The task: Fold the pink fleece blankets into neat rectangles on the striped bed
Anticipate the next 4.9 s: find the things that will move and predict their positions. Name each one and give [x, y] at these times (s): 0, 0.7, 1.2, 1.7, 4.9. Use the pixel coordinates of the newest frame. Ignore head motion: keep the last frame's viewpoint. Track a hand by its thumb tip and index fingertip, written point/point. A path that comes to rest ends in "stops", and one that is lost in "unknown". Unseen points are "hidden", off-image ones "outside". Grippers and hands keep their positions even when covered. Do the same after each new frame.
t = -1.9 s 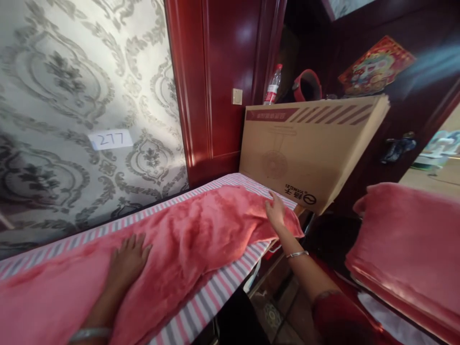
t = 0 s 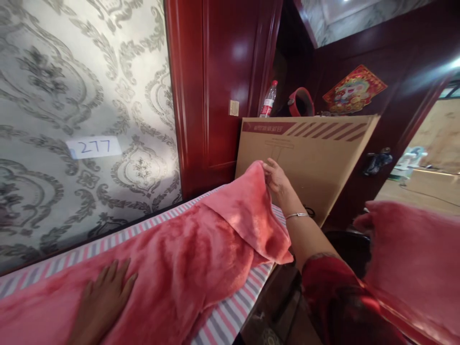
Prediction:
pink fleece blanket: [151, 276] [154, 279] [155, 278] [158, 280] [141, 303]
left hand: [129, 280]/[128, 264] [129, 277]/[126, 263] [129, 277]/[126, 264] [133, 266]/[134, 262] [259, 267]/[266, 250]
right hand: [257, 169]/[257, 166] [279, 142]/[272, 138] [278, 135]/[275, 137] [248, 172]/[234, 163] [276, 265]/[267, 245]

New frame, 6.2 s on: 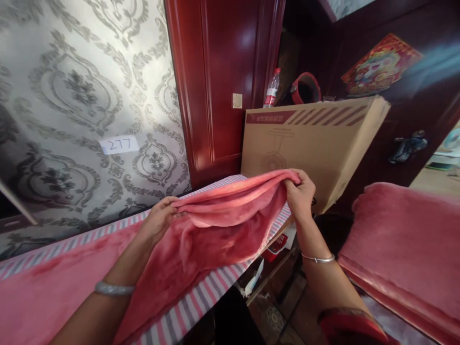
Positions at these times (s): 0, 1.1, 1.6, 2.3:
pink fleece blanket: [147, 268] [155, 262] [162, 268] [155, 261]
left hand: [181, 209]/[180, 202] [196, 205]/[197, 204] [210, 198]/[214, 199] [164, 220]/[167, 215]
right hand: [286, 179]/[284, 175] [289, 200]/[289, 200] [282, 211]/[282, 202] [271, 148]/[270, 146]

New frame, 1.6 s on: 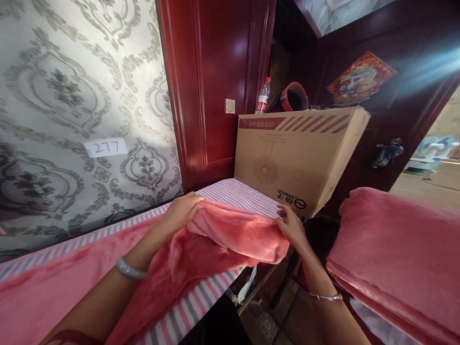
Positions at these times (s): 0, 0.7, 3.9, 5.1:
pink fleece blanket: [147, 280] [141, 271] [101, 284] [102, 286]
left hand: [201, 203]/[205, 204] [154, 227]/[157, 221] unknown
right hand: [273, 216]/[273, 207] [262, 153]/[261, 151] [250, 223]/[247, 216] [218, 197]/[214, 193]

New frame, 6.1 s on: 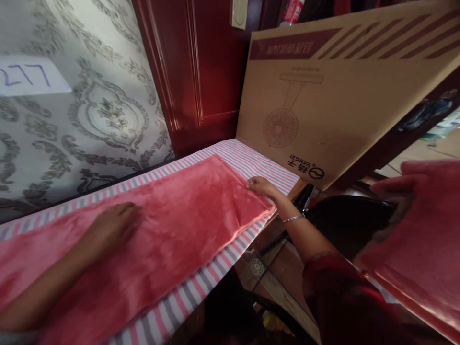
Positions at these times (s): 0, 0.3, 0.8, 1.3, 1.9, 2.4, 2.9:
pink fleece blanket: [72, 273] [70, 274] [52, 288] [41, 296] [22, 311] [61, 291] [73, 290]
left hand: [136, 221]/[140, 217] [155, 269]/[163, 247] [148, 277]/[154, 250] [150, 292]/[152, 261] [108, 263]/[117, 250] [79, 218]/[78, 225] [77, 213]/[79, 221]
right hand: [245, 187]/[247, 188] [251, 196]/[254, 192] [256, 195]/[257, 191] [256, 195]/[260, 192] [255, 196]/[259, 193] [226, 167]/[224, 160] [210, 164]/[208, 165]

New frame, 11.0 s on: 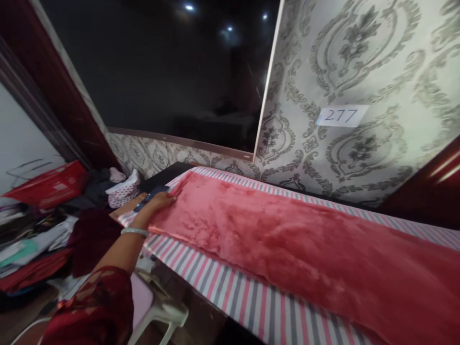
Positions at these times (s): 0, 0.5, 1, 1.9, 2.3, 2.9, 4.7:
pink fleece blanket: [309, 244] [308, 246] [313, 246] [321, 250] [314, 247] [310, 244] [326, 230]
left hand: [175, 198]/[170, 202] [160, 204]/[156, 205] [215, 229]/[216, 221] [271, 269]/[278, 268] [286, 281]/[289, 276] [294, 288]/[304, 271] [378, 322]/[395, 322]

